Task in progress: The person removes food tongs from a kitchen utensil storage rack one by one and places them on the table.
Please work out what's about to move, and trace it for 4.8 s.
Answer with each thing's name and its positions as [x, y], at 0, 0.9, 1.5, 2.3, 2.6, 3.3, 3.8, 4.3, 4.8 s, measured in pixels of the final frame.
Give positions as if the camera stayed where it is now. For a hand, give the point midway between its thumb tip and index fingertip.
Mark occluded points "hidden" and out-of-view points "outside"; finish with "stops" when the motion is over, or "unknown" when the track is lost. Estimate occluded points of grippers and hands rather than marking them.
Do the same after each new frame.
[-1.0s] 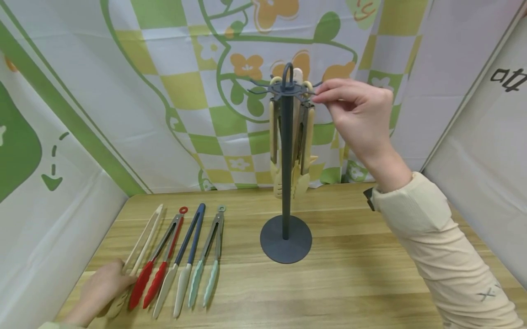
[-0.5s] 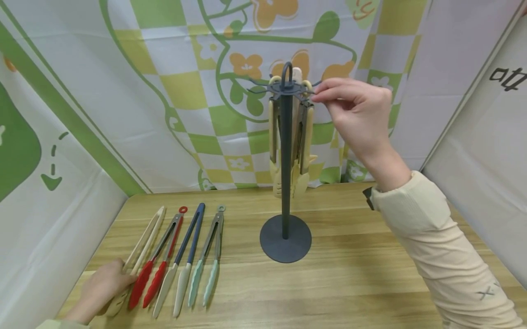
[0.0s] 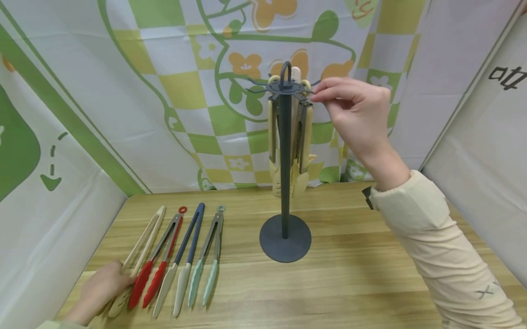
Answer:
cream plastic tongs: [142, 251] [141, 252] [148, 240] hidden hidden hidden hidden hidden hidden
left hand: [128, 274] [127, 266] [151, 236] [195, 212] [205, 203] [217, 178] [220, 156] [223, 132] [227, 112]

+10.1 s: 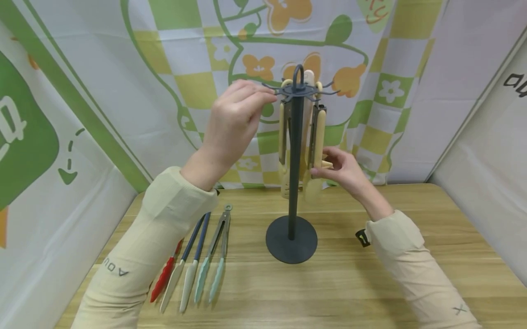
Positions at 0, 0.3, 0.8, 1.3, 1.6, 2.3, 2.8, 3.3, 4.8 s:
yellow and steel tongs: [317, 145] [318, 146] [317, 146] [319, 144] [322, 143] [335, 144] [342, 145] [347, 152] [366, 175]
right hand: [305, 163] [304, 165] [304, 167] [309, 163] [312, 161] [323, 162] [329, 165] [335, 169] [356, 183]

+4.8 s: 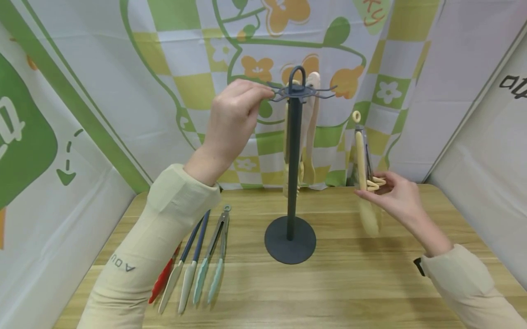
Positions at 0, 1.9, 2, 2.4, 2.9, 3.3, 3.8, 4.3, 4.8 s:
yellow and steel tongs: [365, 175] [373, 223] [373, 226] [373, 234] [372, 238] [371, 241] [369, 245] stops
right hand: [355, 183] [360, 221] [359, 223] [358, 234] [359, 240] [359, 244] [358, 247] stops

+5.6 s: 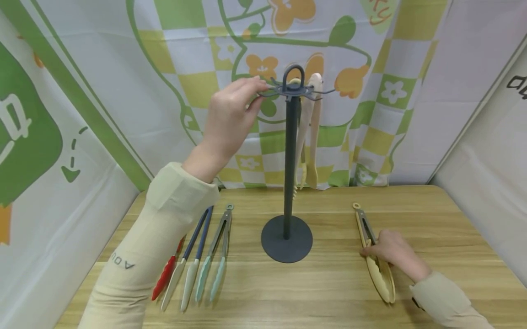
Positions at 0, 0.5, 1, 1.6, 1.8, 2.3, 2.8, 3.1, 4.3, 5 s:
left hand: [259, 94] [263, 91] [274, 97] [282, 102] [282, 102] [283, 102] [279, 105] [275, 105] [271, 103] [270, 103]
right hand: [359, 252] [359, 251] [362, 237] [359, 202] [355, 194] [347, 179] [345, 172] [340, 168] [317, 155] [305, 151]

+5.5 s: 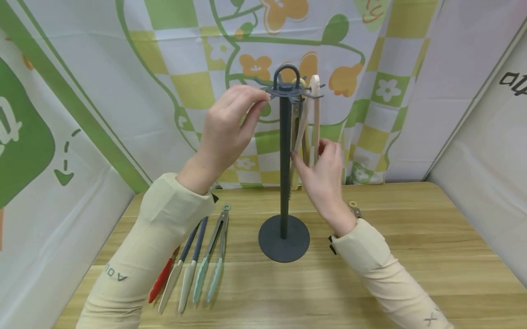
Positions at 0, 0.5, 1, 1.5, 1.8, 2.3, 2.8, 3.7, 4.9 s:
pale pink plastic tongs: [309, 138] [308, 137] [309, 138] [309, 138] [310, 138] [318, 139] [323, 139] [332, 139] [356, 158]
right hand: [297, 148] [294, 151] [295, 152] [295, 150] [296, 152] [305, 157] [311, 155] [322, 149] [348, 161]

